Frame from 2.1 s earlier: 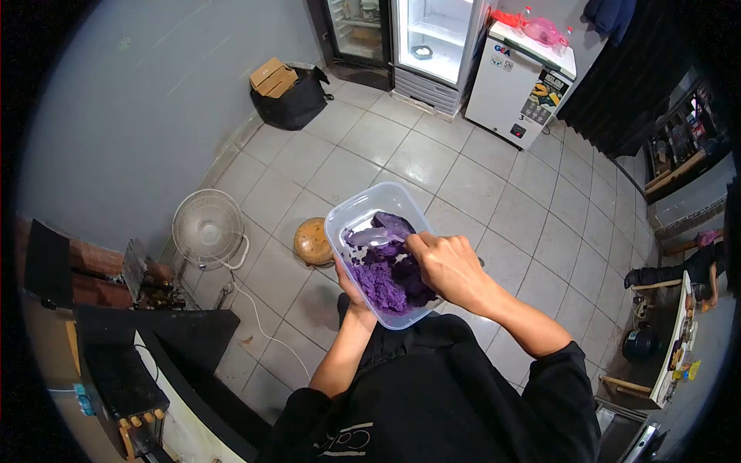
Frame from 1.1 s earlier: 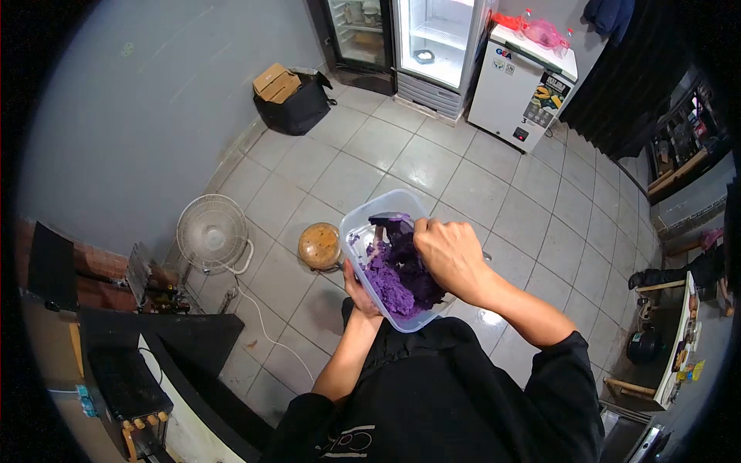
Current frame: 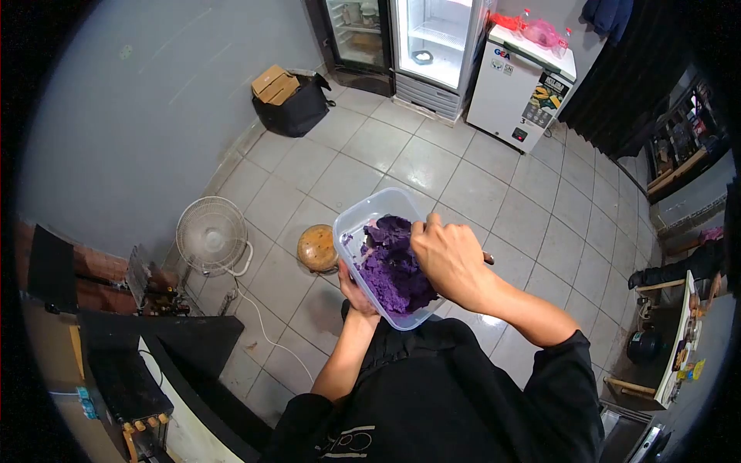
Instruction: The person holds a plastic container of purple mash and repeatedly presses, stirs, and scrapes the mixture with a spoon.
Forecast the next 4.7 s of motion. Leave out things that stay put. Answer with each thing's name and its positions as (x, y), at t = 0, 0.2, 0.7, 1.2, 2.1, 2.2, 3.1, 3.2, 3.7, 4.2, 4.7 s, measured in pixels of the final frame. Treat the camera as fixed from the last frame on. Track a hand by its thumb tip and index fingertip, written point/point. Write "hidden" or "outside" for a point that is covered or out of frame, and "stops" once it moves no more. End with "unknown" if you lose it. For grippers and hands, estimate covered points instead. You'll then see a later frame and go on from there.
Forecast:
metal spoon: (419, 240) (400, 264) (414, 258) (401, 265) (396, 298) (396, 298) (399, 271) (397, 275) (391, 277) (392, 272) (410, 283)
left hand: (336, 261)/(373, 231) (335, 258)/(370, 231) (336, 261)/(365, 239) (343, 266)/(367, 246) (362, 277)/(379, 263) (369, 282)/(384, 269) (381, 280)/(388, 273) (384, 279)/(389, 273) (398, 285)/(400, 278) (391, 278)/(394, 259) (373, 263)/(384, 239)
right hand: (433, 250)/(432, 238) (422, 273)/(413, 258) (431, 272)/(434, 268) (418, 276)/(415, 265) (389, 307)/(394, 300) (392, 308)/(395, 302) (398, 285)/(404, 279) (398, 285)/(404, 279) (388, 286)/(394, 279) (388, 293)/(391, 289) (413, 294)/(416, 289)

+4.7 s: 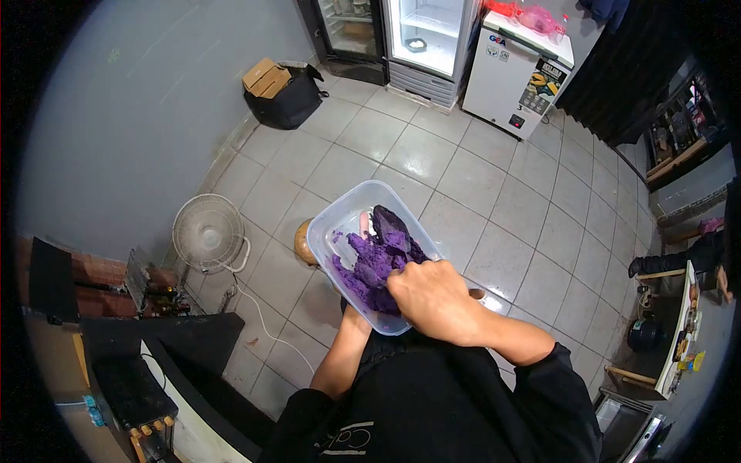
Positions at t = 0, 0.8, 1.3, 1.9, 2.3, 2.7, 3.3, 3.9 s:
clear plastic container of purple mash: (376, 255) (378, 256) (374, 253) (370, 253) (361, 259) (359, 258) (357, 256) (364, 263)
metal spoon: (403, 285) (379, 286) (398, 290) (377, 298) (377, 272) (363, 281) (359, 287) (378, 273)
left hand: (365, 263)/(376, 237) (355, 247)/(373, 219) (353, 251)/(371, 222) (359, 251)/(375, 222) (344, 255)/(361, 224) (339, 259)/(355, 226) (330, 256)/(347, 223) (338, 261)/(353, 225)
right hand: (406, 296)/(409, 291) (375, 305)/(380, 300) (395, 293)/(403, 289) (373, 320)/(380, 315) (378, 284)/(383, 278) (363, 305)/(368, 301) (363, 309)/(366, 304) (389, 283)/(391, 277)

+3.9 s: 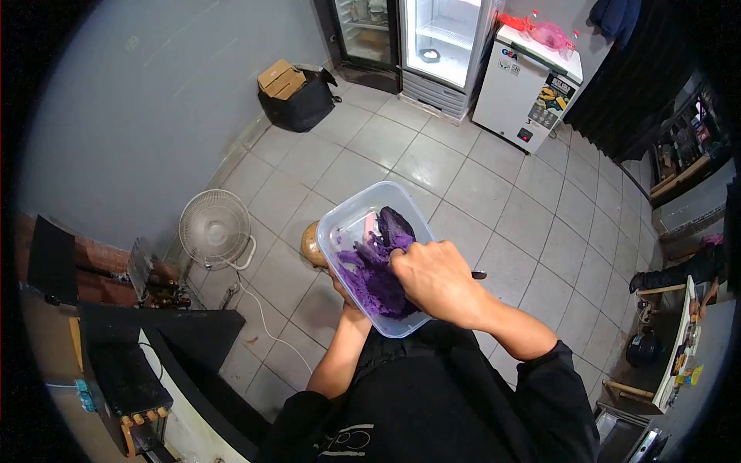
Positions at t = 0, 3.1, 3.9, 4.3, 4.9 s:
metal spoon: (398, 265) (425, 297) (400, 302) (413, 273) (407, 288)
right hand: (409, 276)/(411, 270) (423, 300)/(427, 293) (392, 311)/(396, 303) (426, 295)/(427, 280) (409, 302)/(411, 295)

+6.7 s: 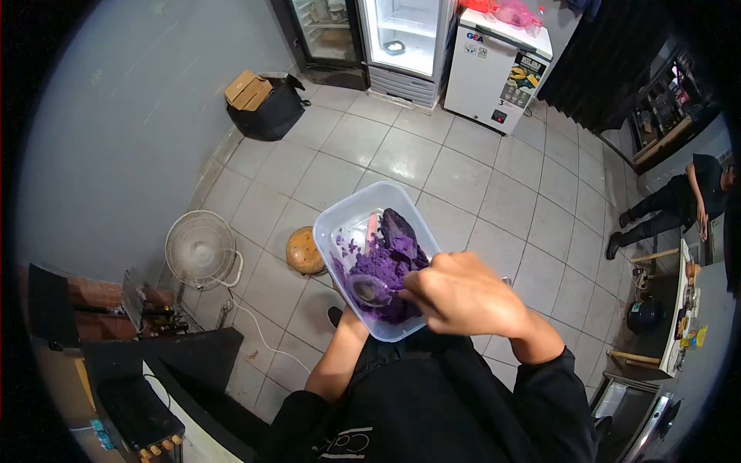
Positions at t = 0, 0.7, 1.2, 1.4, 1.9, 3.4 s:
clear plastic container of purple mash: hidden hidden (243, 216) (246, 212) (239, 184) hidden
metal spoon: (405, 292) (301, 274) (229, 238) (231, 244) (240, 198) (320, 139)
right hand: (418, 295)/(428, 295) (304, 275)/(315, 276) (230, 244)/(241, 250) (231, 245)/(242, 250) (240, 195)/(251, 199) (330, 139)/(336, 139)

